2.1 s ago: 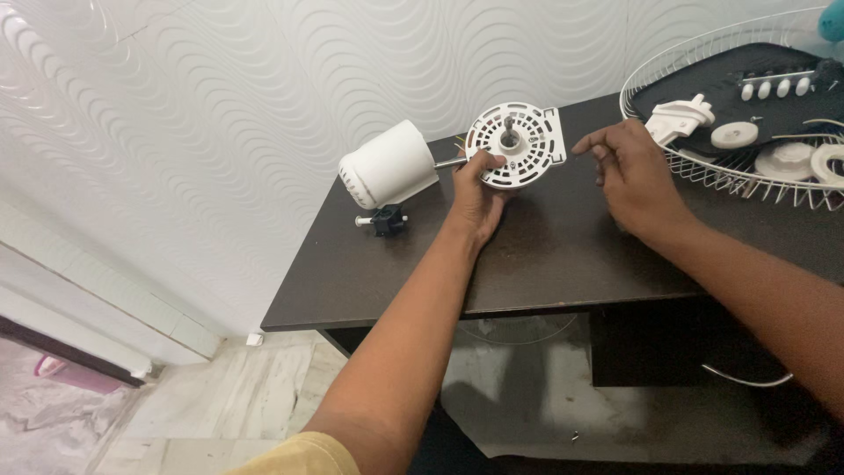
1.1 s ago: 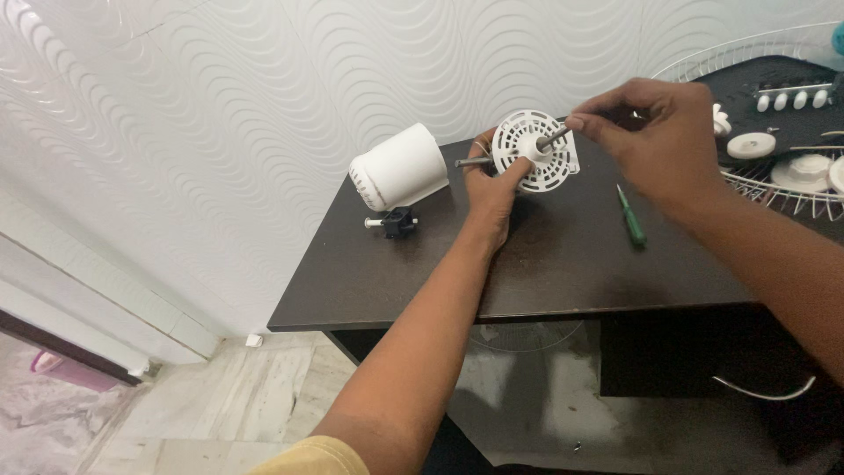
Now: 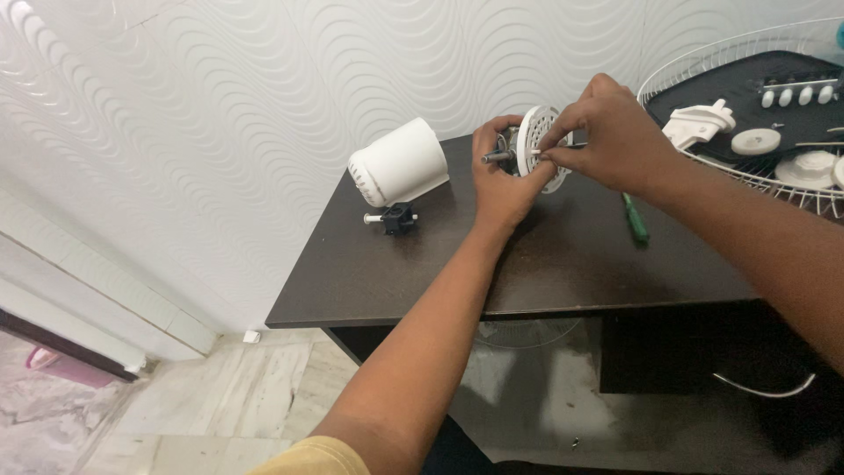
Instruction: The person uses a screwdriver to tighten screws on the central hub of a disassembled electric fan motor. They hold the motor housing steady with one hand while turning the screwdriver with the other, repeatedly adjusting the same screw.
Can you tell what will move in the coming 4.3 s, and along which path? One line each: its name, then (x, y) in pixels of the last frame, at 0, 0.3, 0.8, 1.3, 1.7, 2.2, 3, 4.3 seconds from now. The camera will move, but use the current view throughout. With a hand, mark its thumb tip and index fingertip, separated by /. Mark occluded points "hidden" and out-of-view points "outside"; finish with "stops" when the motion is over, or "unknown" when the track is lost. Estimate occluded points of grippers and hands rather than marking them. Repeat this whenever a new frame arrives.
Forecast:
right hand: (550, 163)/(548, 147) (552, 163)/(549, 145) (547, 163)/(549, 145) (543, 158)/(549, 141) (537, 160)/(543, 143) (542, 160)/(544, 144) (548, 162)/(550, 151) (543, 161)/(556, 126)

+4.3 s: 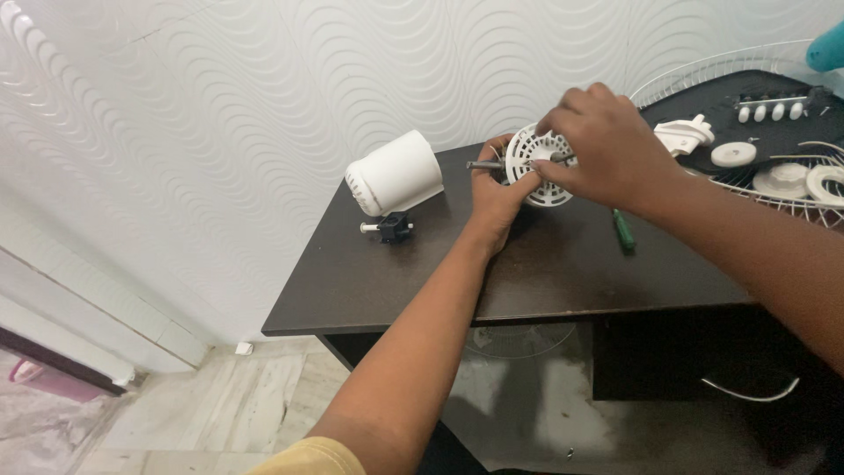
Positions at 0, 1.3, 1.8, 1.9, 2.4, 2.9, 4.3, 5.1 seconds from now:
green screwdriver: (621, 227) (562, 139) (560, 142) (560, 142) (554, 148) (557, 149) (576, 178) (578, 178)
right hand: (537, 167)/(548, 134) (587, 134)/(569, 130) (582, 140)/(567, 135) (582, 140)/(567, 135) (561, 145)/(573, 137) (569, 147)/(594, 133) (576, 190)/(588, 172) (585, 193)/(599, 169)

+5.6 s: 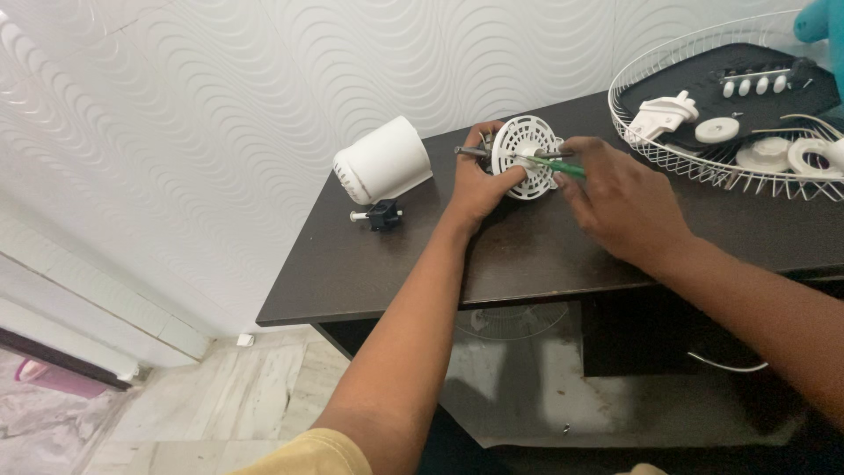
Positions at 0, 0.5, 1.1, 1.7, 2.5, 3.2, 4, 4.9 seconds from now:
right hand: (565, 181)/(576, 154) (561, 180)/(570, 156) (560, 185)/(579, 158) (561, 179)/(577, 160) (560, 184)/(574, 159) (560, 182)/(572, 168) (551, 180)/(565, 176) (562, 160)/(548, 184)

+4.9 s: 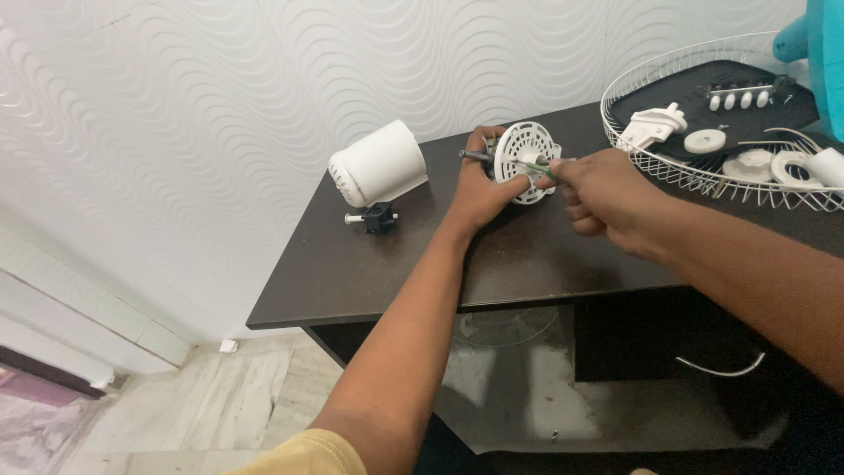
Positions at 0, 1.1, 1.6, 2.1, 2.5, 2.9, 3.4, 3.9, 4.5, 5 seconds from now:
fan motor with white perforated plate: (522, 162) (454, 142) (456, 141) (519, 147) (538, 150) (521, 151) (518, 142) (509, 146) (515, 154) (515, 155)
green screwdriver: (545, 170) (623, 135) (619, 136) (587, 138) (600, 122) (579, 124) (579, 129) (548, 170) (549, 173) (556, 177)
left hand: (526, 179)/(506, 135) (419, 144)/(467, 113) (425, 135)/(476, 110) (484, 147)/(495, 128) (545, 203)/(514, 134) (528, 200)/(499, 157) (533, 179)/(497, 129) (518, 187)/(490, 129) stops
right hand: (558, 165)/(545, 188) (627, 147)/(611, 169) (625, 151)/(610, 173) (569, 150)/(571, 171) (586, 128)/(594, 148) (569, 133)/(577, 156) (589, 138)/(574, 148) (555, 171)/(558, 170) stops

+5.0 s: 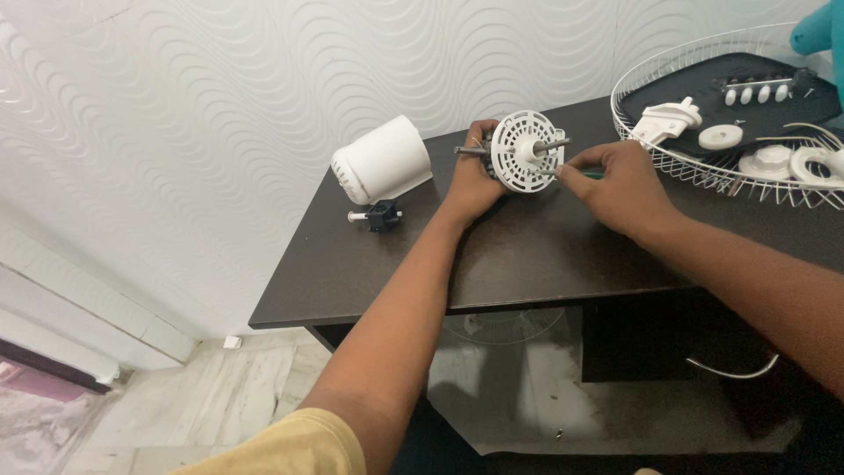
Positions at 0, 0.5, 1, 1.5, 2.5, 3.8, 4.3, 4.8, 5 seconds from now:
green screwdriver: (564, 173) (550, 170) (552, 167) (543, 162) (542, 168) (544, 172) (541, 167) (547, 179) (542, 172)
right hand: (561, 171)/(566, 170) (556, 185)/(559, 176) (553, 169)/(565, 180) (572, 173)/(551, 163) (548, 172)/(570, 180) (548, 178)/(565, 184) (579, 180)/(553, 167) (553, 184)/(560, 184) (574, 186)/(560, 176)

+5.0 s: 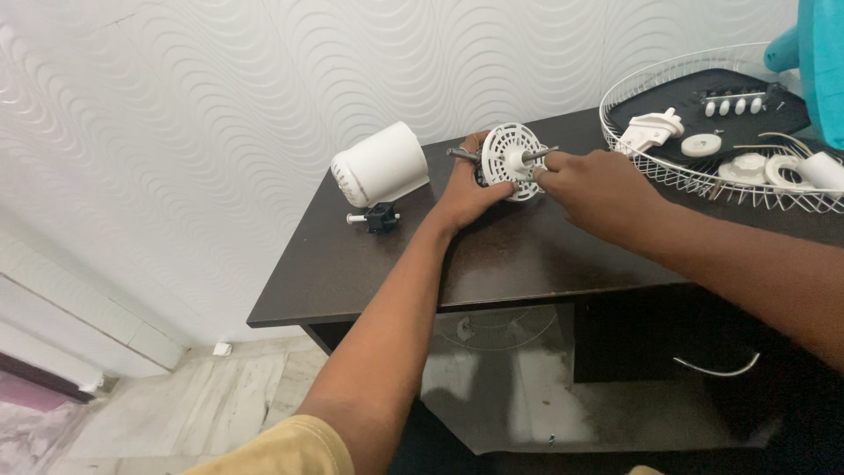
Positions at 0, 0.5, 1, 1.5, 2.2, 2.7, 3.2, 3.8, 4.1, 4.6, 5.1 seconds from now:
left hand: (513, 187)/(494, 133) (513, 185)/(495, 133) (513, 185)/(494, 130) (511, 185)/(494, 132) (510, 183)/(493, 132) (503, 172)/(494, 132) stops
right hand: (562, 190)/(549, 181) (549, 190)/(537, 178) (540, 190)/(539, 179) (561, 193)/(535, 175) (549, 182)/(537, 174) (542, 178)/(542, 170) (567, 183)/(532, 167) (546, 181)/(545, 180) (562, 179)/(532, 169) (546, 182)/(541, 177) (531, 195)/(548, 186)

